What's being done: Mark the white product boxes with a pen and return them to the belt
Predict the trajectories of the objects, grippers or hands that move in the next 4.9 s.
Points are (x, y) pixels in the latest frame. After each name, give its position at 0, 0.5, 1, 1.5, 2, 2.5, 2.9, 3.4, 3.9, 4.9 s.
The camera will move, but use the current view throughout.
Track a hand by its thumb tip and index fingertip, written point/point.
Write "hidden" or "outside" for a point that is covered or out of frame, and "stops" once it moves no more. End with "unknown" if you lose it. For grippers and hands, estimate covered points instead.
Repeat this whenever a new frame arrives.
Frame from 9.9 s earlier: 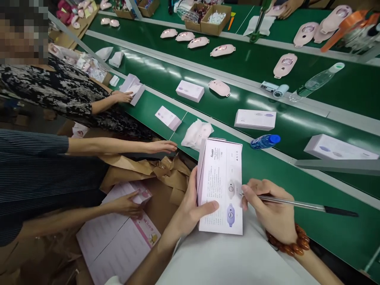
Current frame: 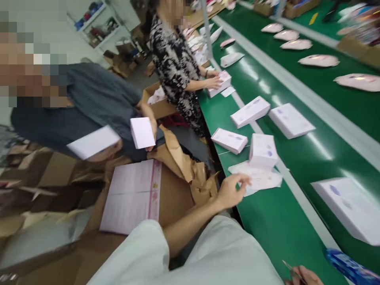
white and pink box lid: hidden (146, 213) (167, 216) (247, 251) (252, 236) (253, 237) (255, 239) (253, 246) (230, 205) hidden
ballpoint pen with black cap: hidden hidden hidden outside outside outside outside outside (318, 276) (302, 237)
left hand: (241, 184)/(248, 181) (154, 213)/(143, 202) (164, 227)/(154, 211) (232, 250)/(233, 217) outside/(277, 264) outside outside outside/(271, 271) (241, 211)/(239, 206) unknown

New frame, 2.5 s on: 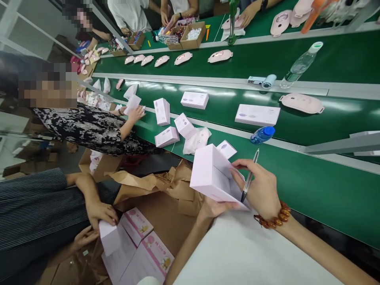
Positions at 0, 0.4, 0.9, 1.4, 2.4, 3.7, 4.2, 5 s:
white and pink box lid: (216, 177) (219, 175) (222, 179) (198, 169) hidden hidden (194, 171) (216, 162)
white product box: (225, 150) (225, 150) (225, 150) (225, 150) (225, 150) (225, 150) (217, 160) (183, 134)
ballpoint pen with black cap: (250, 177) (249, 176) (262, 178) (246, 159) (236, 149) hidden (237, 150) (227, 149)
left hand: (239, 206)/(230, 183) (241, 206)/(233, 184) (236, 208)/(224, 182) (190, 171)/(195, 170) unknown
right hand: (233, 167)/(231, 166) (234, 168)/(231, 162) (240, 169)/(241, 171) (231, 151)/(233, 157) (219, 145)/(226, 151) unknown

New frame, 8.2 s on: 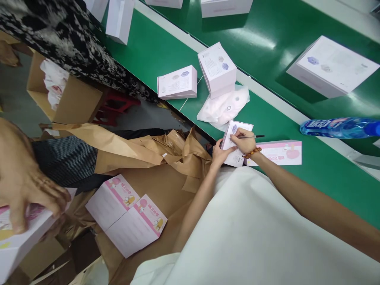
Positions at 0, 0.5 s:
ballpoint pen with black cap: (250, 137) (279, 146)
right hand: (229, 135)/(236, 140) (267, 128)/(255, 134)

